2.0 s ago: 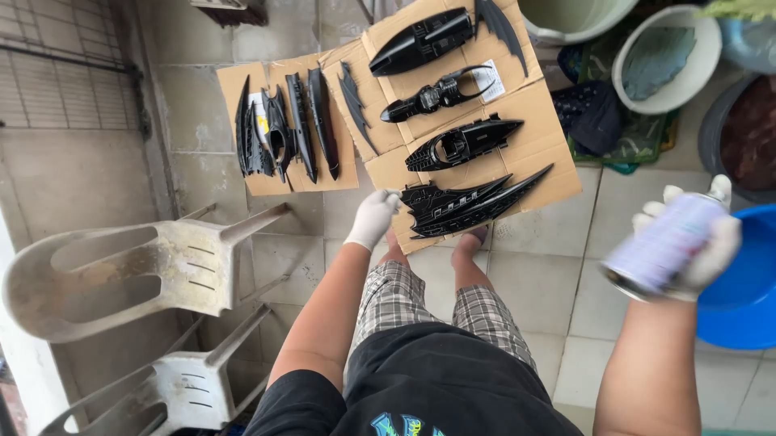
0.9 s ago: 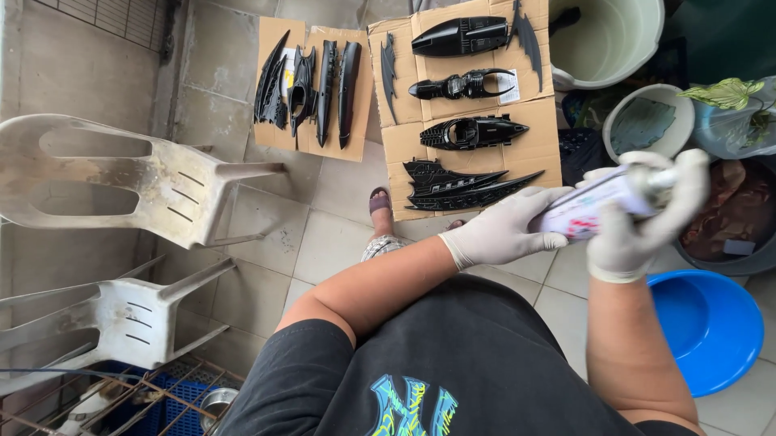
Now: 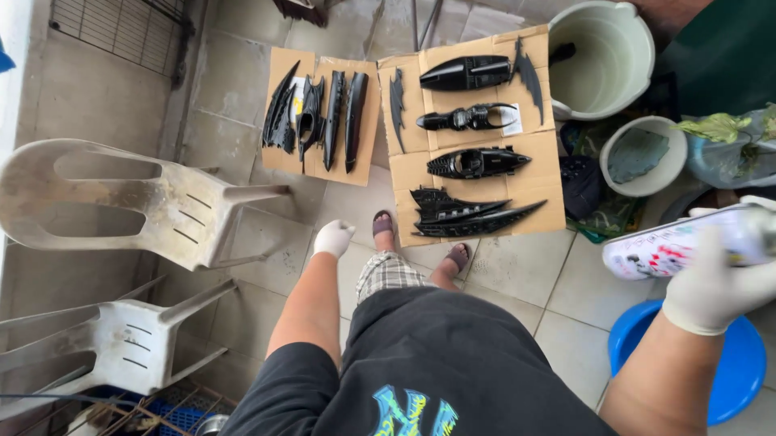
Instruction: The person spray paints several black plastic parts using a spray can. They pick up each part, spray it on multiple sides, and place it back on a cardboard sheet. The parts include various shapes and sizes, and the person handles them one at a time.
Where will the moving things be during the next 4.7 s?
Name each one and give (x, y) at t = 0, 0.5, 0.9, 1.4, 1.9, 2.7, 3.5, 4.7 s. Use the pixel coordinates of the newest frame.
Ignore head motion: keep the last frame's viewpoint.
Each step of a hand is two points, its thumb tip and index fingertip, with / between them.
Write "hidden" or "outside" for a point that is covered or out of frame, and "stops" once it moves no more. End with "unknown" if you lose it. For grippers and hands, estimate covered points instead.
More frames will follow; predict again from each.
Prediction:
spray paint can: (685, 245) (608, 272) (596, 284) (615, 302) (580, 252) (599, 244) (415, 248) (437, 216)
black bat-wing fin: (398, 107) (398, 107) (398, 107) (397, 106) (381, 130) (344, 168) (379, 167) (291, 130)
left hand: (352, 229)/(350, 233) (401, 143)/(396, 151) (401, 149)/(397, 155) (405, 152)/(400, 160) (380, 193)/(384, 179) (360, 239)/(354, 237) (302, 150)/(311, 175) (297, 195)/(299, 197)
right hand: (720, 224)/(747, 215) (633, 269)/(681, 250) (621, 277)/(686, 258) (618, 275)/(684, 254) (593, 234)/(653, 205) (630, 196)/(637, 179) (391, 231)/(386, 158) (476, 190)/(495, 156)

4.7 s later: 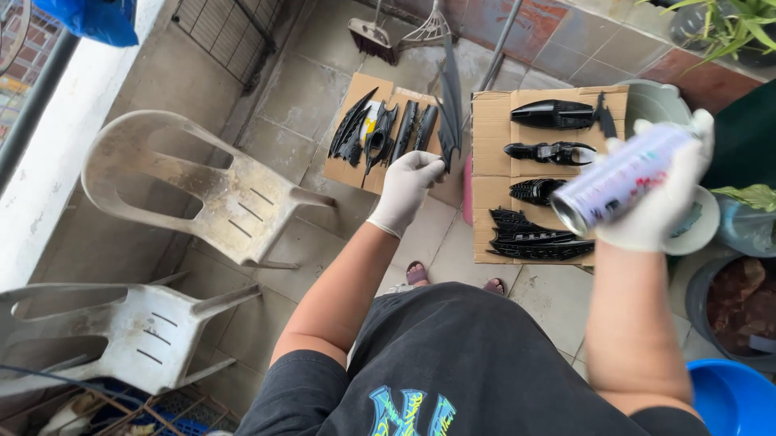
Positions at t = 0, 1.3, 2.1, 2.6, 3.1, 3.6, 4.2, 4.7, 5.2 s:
spray paint can: (621, 179) (653, 263) (525, 76) (475, 97) (482, 81) (487, 92) (486, 23) (476, 141) (481, 42)
black bat-wing fin: (450, 107) (478, 127) (431, 67) (426, 36) (433, 44) (431, 36) (423, 37) (416, 34) (425, 30)
left hand: (440, 166)/(442, 167) (484, 187)/(482, 187) (417, 119)/(420, 119) (412, 91)/(411, 90) (421, 92)/(420, 91) (421, 86)/(421, 87) (414, 88)/(415, 88) (418, 80)/(417, 79) (423, 76)/(425, 76)
right hand: (693, 145)/(697, 126) (673, 232)/(674, 192) (513, 49)/outside (452, 76)/(462, 19) (463, 56)/(473, 6) (460, 80)/(465, 36) (461, 22)/outside (452, 137)/(452, 92) (460, 48)/(457, 5)

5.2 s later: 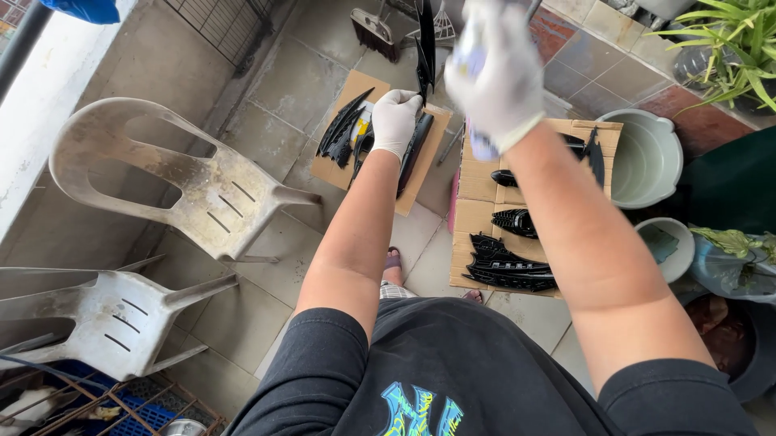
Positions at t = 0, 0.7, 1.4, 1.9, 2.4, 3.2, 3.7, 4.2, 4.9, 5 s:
spray paint can: (477, 87) (507, 70) (542, 50) (513, 57) (481, 65) (519, 80) (479, 203) (524, 255) (575, 314) (579, 317)
black bat-wing fin: (426, 48) (426, 50) (429, 45) (411, 45) (406, 49) (422, 52) (420, 53) (438, 75) (472, 140) (471, 141)
left hand: (418, 98)/(420, 97) (403, 106)/(406, 109) (409, 104)/(408, 104) (415, 92)/(417, 91) (416, 94)/(415, 91) (428, 95)/(425, 95) (419, 101)/(417, 98) (420, 124)/(423, 124) (459, 175)/(456, 173) (459, 175)/(455, 173)

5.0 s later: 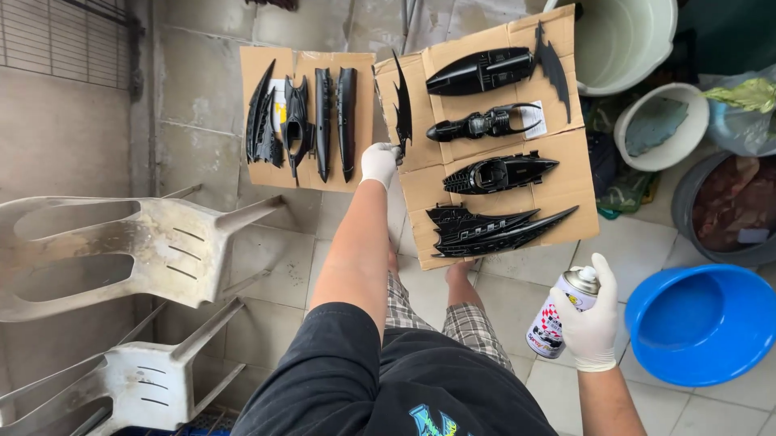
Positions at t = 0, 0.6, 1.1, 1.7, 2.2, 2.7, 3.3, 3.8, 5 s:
spray paint can: (561, 312) (571, 309) (576, 311) (607, 313) (681, 285) (730, 287) (735, 266) (678, 257) (448, 376)
black bat-wing fin with crosspiece: (552, 69) (552, 69) (552, 69) (552, 69) (552, 69) (548, 87) (644, 3) (556, 201) (380, 337)
left hand: (403, 150)/(399, 148) (404, 157)/(402, 154) (400, 159)/(395, 159) (478, 183)/(488, 171) (537, 45)/(522, 49) (522, 48)/(516, 50) (598, 7)/(595, 16) (504, 192)/(484, 192) outside
right hand: (553, 290)/(597, 257) (567, 287)/(613, 255) (571, 287)/(618, 255) (616, 293)/(666, 274) (677, 267)/(717, 239) (727, 268)/(769, 242) (730, 247)/(774, 213) (662, 244)/(663, 166) (413, 374)/(396, 311)

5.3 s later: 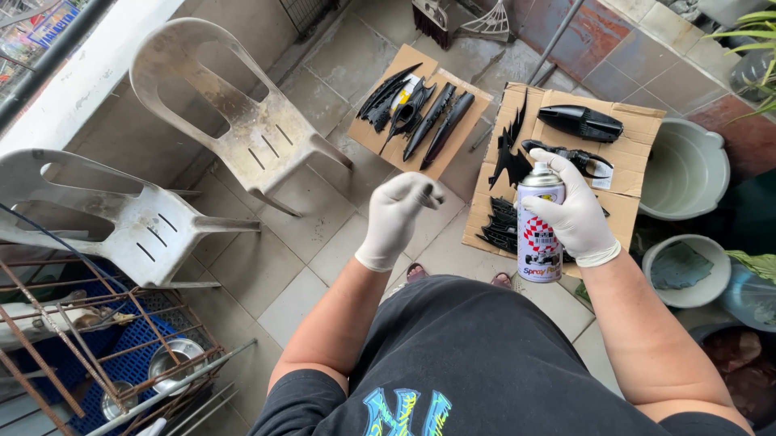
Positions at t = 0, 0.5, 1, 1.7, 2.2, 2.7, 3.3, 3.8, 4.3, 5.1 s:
spray paint can: (540, 225) (611, 206) (647, 210) (662, 213) (660, 230) (643, 238) (657, 239) (658, 210) (660, 197) (679, 209)
black bat-wing fin with crosspiece: (512, 163) (589, 136) (616, 148) (624, 149) (557, 132) (580, 169) (569, 153) (603, 150) (599, 143) (504, 150)
left hand: (435, 187)/(447, 182) (520, 203)/(528, 170) (560, 200)/(576, 178) (603, 186)/(591, 160) (514, 143)/(523, 127) (561, 160)/(594, 150) (536, 145)/(546, 128) (582, 157)/(581, 138) (536, 181)/(532, 170) (476, 173)/(478, 177)
right hand: (514, 204)/(531, 151) (594, 184)/(601, 126) (631, 191)/(628, 134) (643, 196)/(642, 133) (639, 236)/(640, 163) (613, 253)/(595, 168) (628, 257)/(614, 176) (621, 209)/(631, 140) (622, 191)/(611, 132) (700, 170)/(692, 124)

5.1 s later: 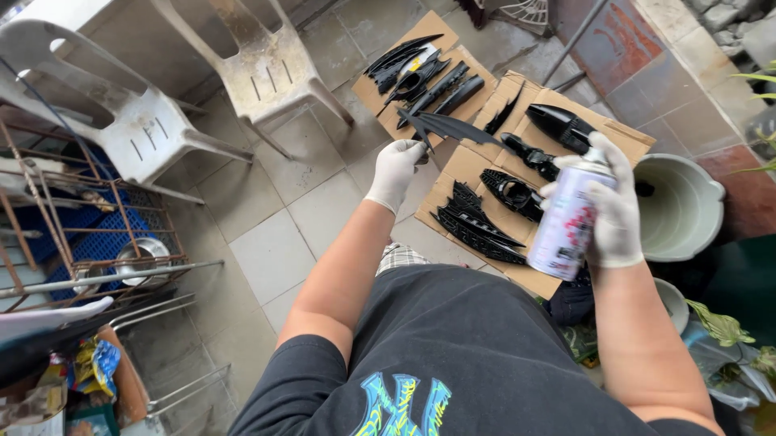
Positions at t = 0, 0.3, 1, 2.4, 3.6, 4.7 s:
spray paint can: (570, 218) (593, 242) (408, 66) outside (440, 85) outside
black bat-wing fin with crosspiece: (451, 128) (428, 128) (411, 52) outside outside outside
left hand: (423, 146)/(425, 150) (399, 141)/(401, 150) (389, 57)/(390, 62) (416, 8)/(424, 12) outside/(418, 3) outside
right hand: (595, 183)/(607, 137) (640, 208)/(656, 172) (406, 52)/(418, 2) outside (430, 68)/(446, 33) outside

